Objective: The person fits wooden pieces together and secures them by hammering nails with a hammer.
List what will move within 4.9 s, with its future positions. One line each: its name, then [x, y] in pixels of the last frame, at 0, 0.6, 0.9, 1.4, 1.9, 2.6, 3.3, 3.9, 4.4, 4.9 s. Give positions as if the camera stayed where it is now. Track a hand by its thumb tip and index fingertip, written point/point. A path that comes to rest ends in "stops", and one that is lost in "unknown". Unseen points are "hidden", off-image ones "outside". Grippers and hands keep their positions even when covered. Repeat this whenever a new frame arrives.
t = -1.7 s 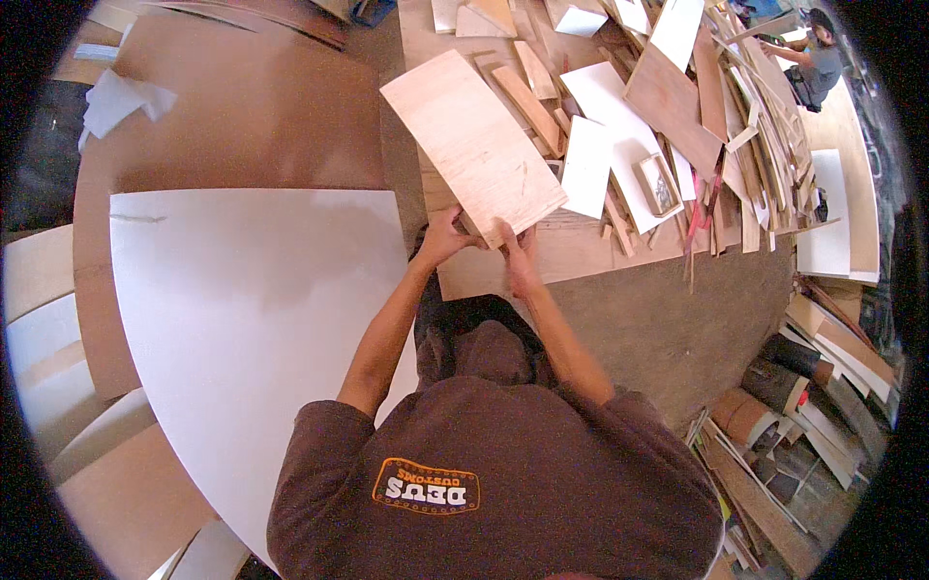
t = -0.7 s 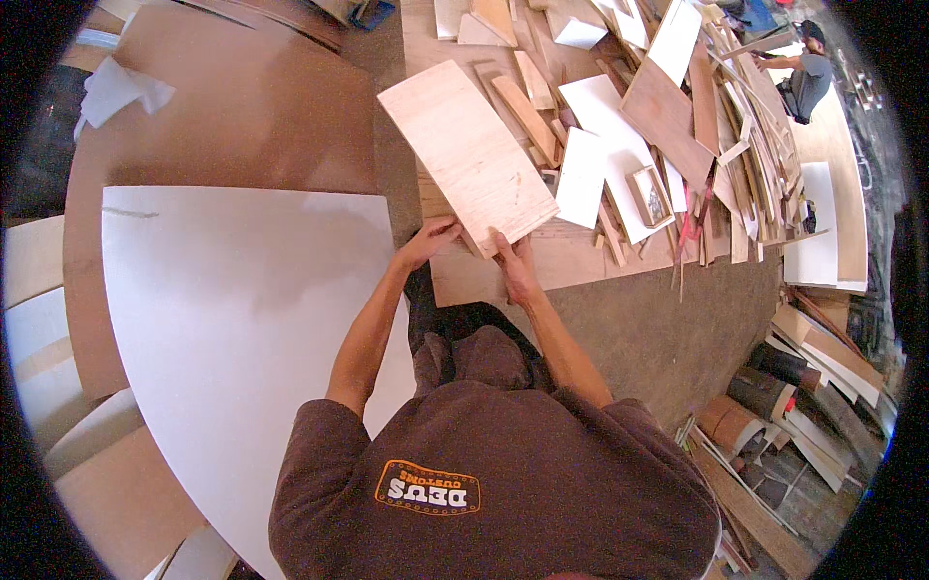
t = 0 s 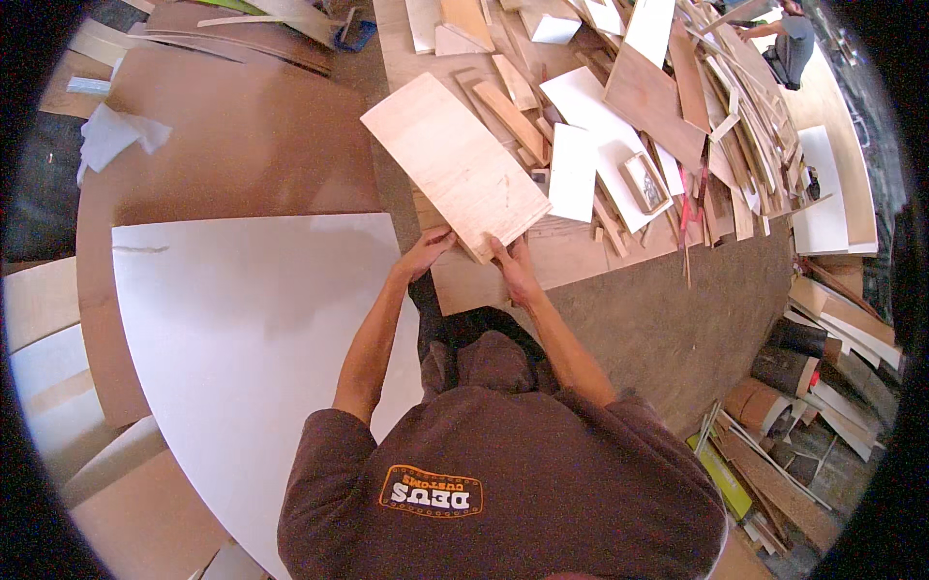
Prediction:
claw hammer with wooden handle: hidden hidden hidden hidden hidden hidden [514, 254] [517, 266] [566, 252] [568, 245]
left hand: [458, 235]/[463, 229] [452, 231]/[463, 223] [467, 217]/[466, 212] [448, 187]/[427, 192] [446, 188]/[426, 185] [441, 191]/[436, 191] [435, 193]/[427, 187] [436, 192]/[434, 191] [433, 194]/[426, 189] [429, 196]/[428, 192]
right hand: [491, 237]/[501, 219] [491, 236]/[502, 219] [492, 237]/[502, 220] [486, 238]/[495, 222] [487, 239]/[495, 221] [474, 267]/[487, 260] [474, 267]/[486, 266] [509, 261]/[528, 239] [564, 268]/[580, 267] [568, 277]/[581, 281]

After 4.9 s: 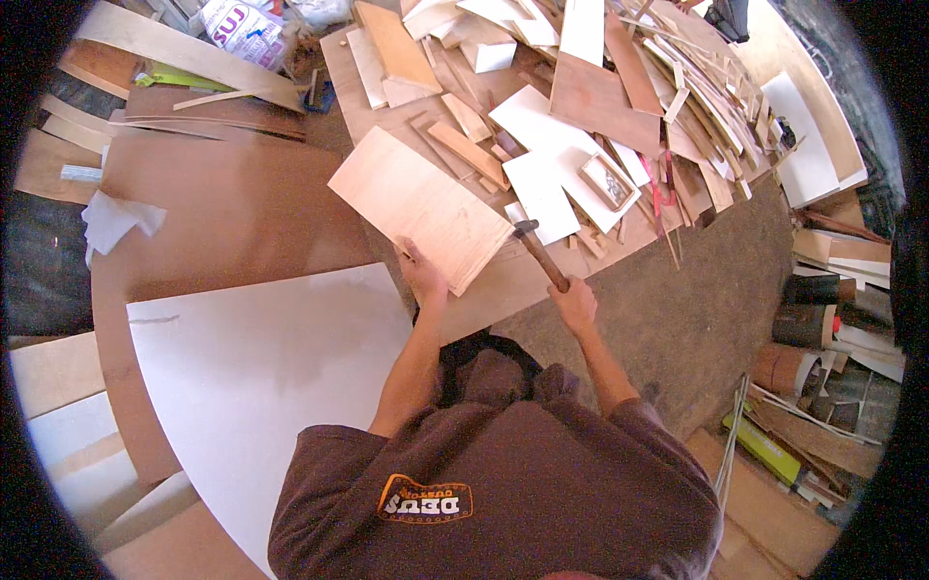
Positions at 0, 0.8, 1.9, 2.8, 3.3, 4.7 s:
claw hammer with wooden handle: [543, 258] [533, 257] [489, 287] [517, 290] [495, 287] [531, 271]
right hand: [550, 289]/[564, 290] [515, 249]/[522, 238] [488, 292]/[494, 281] [503, 295]/[505, 282] [491, 292]/[499, 282] [509, 287]/[514, 264]

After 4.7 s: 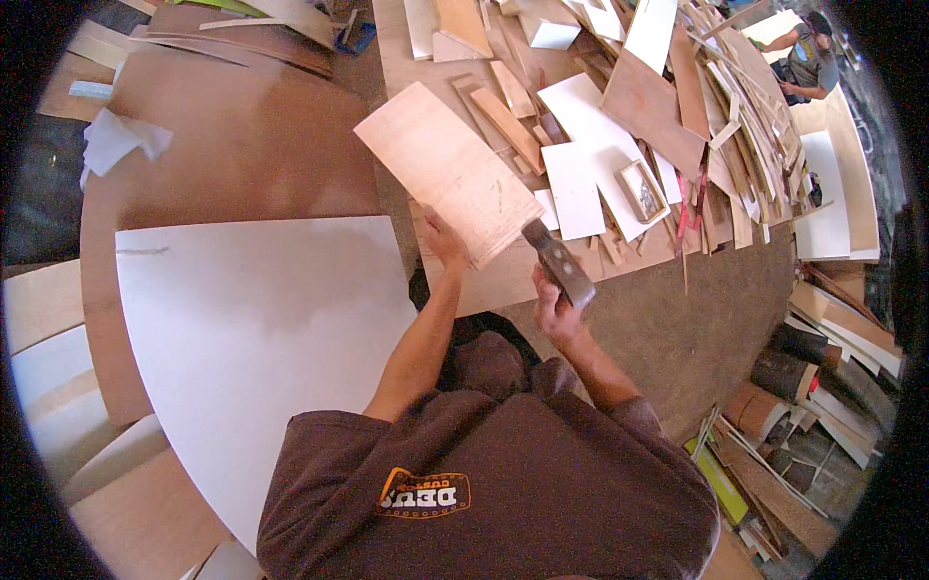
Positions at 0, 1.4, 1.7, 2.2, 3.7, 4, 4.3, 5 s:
rectangular plywood board: [447, 171] [432, 182] [420, 175] [456, 106] [500, 69] [493, 63] [501, 55] [503, 53]
small wooden block: hidden hidden hidden hidden [523, 103] [521, 98] [526, 96] [528, 84]
claw hammer with wooden handle: [557, 270] [533, 255] [520, 235] hidden [534, 236] stops
left hand: [427, 208]/[435, 206] [403, 207]/[414, 209] [380, 202]/[398, 199] [418, 129]/[446, 124] [434, 66]/[442, 58] [498, 71]/[520, 68] [506, 68]/[517, 67] [510, 52]/[521, 55]
right hand: [532, 281]/[540, 257] [527, 249]/[546, 233] [513, 231]/[529, 211] [492, 200]/[501, 167] [526, 92]/[533, 74] [509, 101]/[520, 77] [517, 97]/[527, 76] [521, 80]/[534, 55]

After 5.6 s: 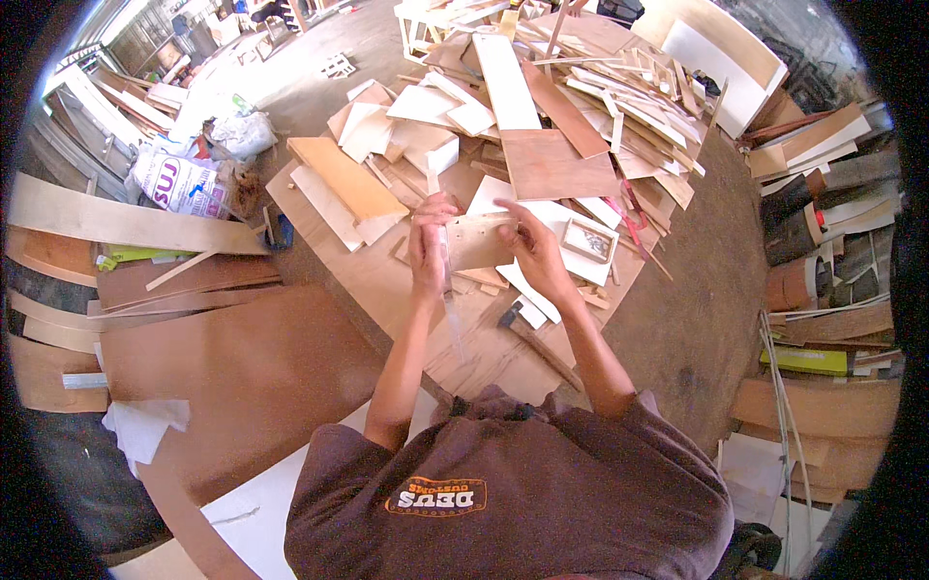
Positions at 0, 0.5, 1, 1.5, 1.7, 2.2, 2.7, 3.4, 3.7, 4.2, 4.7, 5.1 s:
rectangular plywood board: [440, 235] [443, 227] [443, 247] [448, 285] [449, 291] [439, 296] [455, 294] [446, 302] [446, 299] [450, 295] stops
small wooden block: [479, 241] [487, 238] [481, 249] [483, 278] [492, 286] [488, 310] [519, 345] [492, 362] [497, 356] [496, 359] [504, 354] [496, 356]
claw hammer with wooden handle: [537, 344] [537, 344] [537, 344] [527, 333] [527, 329] [530, 335] [559, 320] [523, 373] [535, 367] [529, 378] [537, 360] [533, 367]
left hand: [438, 223]/[450, 221] [475, 232]/[458, 212] [478, 241]/[456, 224] [471, 280]/[446, 263] [485, 289]/[458, 275] [489, 314]/[458, 306] [513, 355]/[490, 345] [510, 362]/[487, 348] [507, 358]/[484, 350] [511, 358]/[494, 341] [510, 361]/[488, 345] [508, 365]/[489, 346]
right hand: [500, 231]/[495, 210] [515, 234]/[520, 203] [531, 245]/[530, 224] [508, 332]/[519, 300] [514, 326]/[518, 296] [526, 337]/[535, 311] [553, 327]/[567, 302] [507, 380]/[523, 347] [509, 375]/[526, 340] [507, 372]/[522, 346] [512, 366]/[528, 332] [510, 371]/[527, 339]

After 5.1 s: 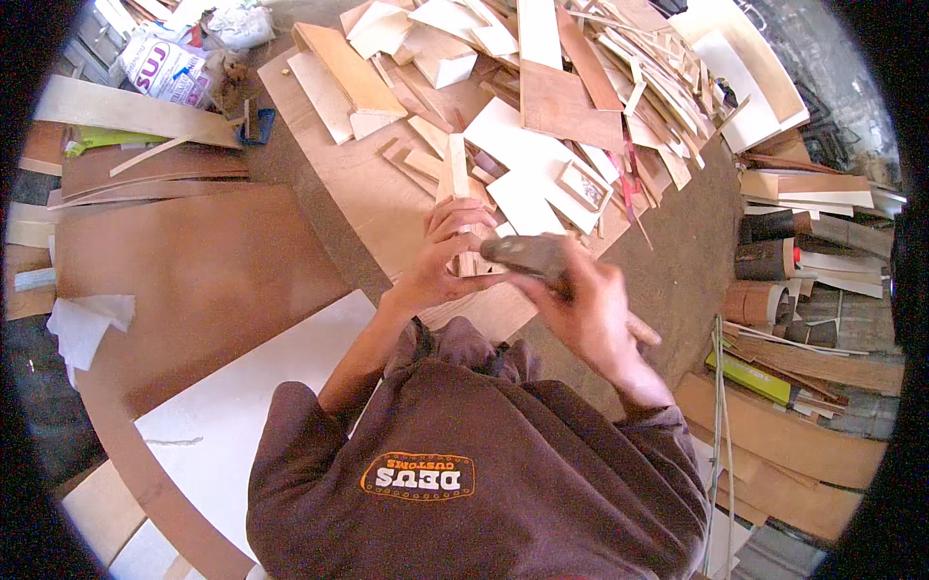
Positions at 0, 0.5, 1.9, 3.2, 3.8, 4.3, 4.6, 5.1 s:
rectangular plywood board: [457, 188] [459, 191] [451, 220] [471, 178] [443, 180] [435, 186] [437, 179] [459, 184]
small wooden block: [488, 265] hidden [501, 269] [504, 239] [498, 247] [495, 239] [479, 184] [486, 168]
claw hammer with wooden handle: [552, 270] [544, 279] [541, 211] [556, 188] [559, 190] [570, 231] [530, 254] [505, 238]
left hand: [498, 278]/[483, 253] [503, 274]/[486, 251] [456, 249]/[474, 224] [465, 161]/[495, 171] [467, 249]/[472, 229] [477, 244]/[462, 225] [447, 172]/[441, 169] [463, 164]/[450, 151]
right hand: [514, 276]/[538, 244] [509, 280]/[533, 253] [536, 196]/[544, 182] [558, 174]/[551, 167] [563, 168]/[567, 157] [564, 187]/[574, 183] [513, 227]/[529, 200] [495, 235]/[502, 211]

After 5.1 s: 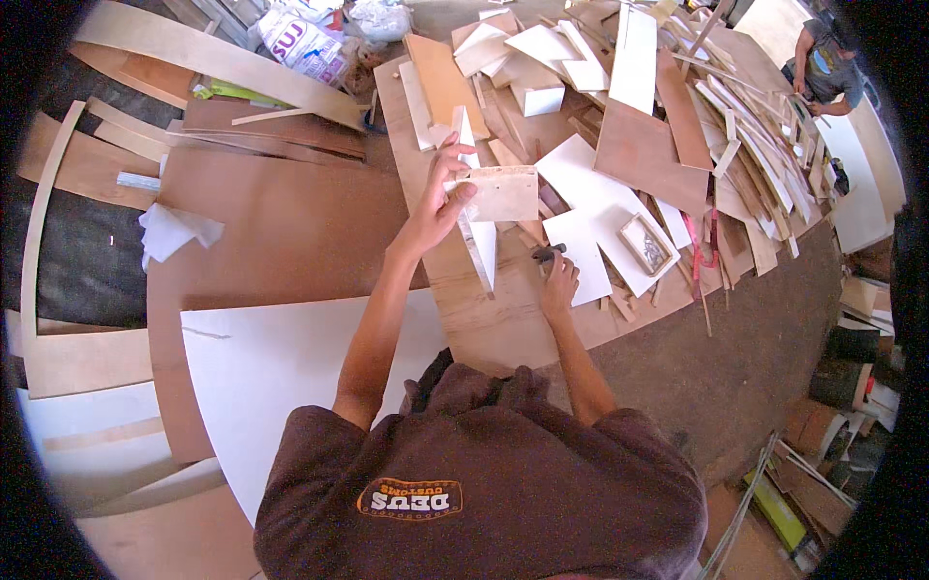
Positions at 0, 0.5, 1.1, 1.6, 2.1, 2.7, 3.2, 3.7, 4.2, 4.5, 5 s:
rectangular plywood board: [472, 203] [479, 182] [507, 227] [474, 228] [464, 236] [469, 241] [471, 240] [469, 240] [484, 238] [502, 238] [502, 238]
small wooden block: [502, 194] [511, 201] [550, 276] [532, 282] [508, 291] [516, 297] [517, 297] [516, 296] [519, 300] [532, 298] [532, 298]
claw hammer with wooden handle: [555, 275] [569, 307] stops
left hand: [479, 185]/[470, 171] [497, 201]/[477, 153] [520, 258]/[538, 223] [499, 253]/[528, 238] [488, 260]/[519, 257] [497, 280]/[517, 272] [508, 282]/[517, 274] [506, 284]/[513, 277] [525, 297]/[524, 291] [575, 298]/[575, 291] [624, 282]/[626, 273]
right hand: [547, 270]/[560, 248] [522, 206]/[534, 177] [582, 282]/[607, 263] [553, 295]/[575, 280] [528, 297]/[548, 283] [532, 297]/[549, 282] [535, 297]/[552, 286] [538, 297]/[553, 285] [592, 308]/[602, 300] [639, 315]/[644, 307] [661, 289]/[666, 282]

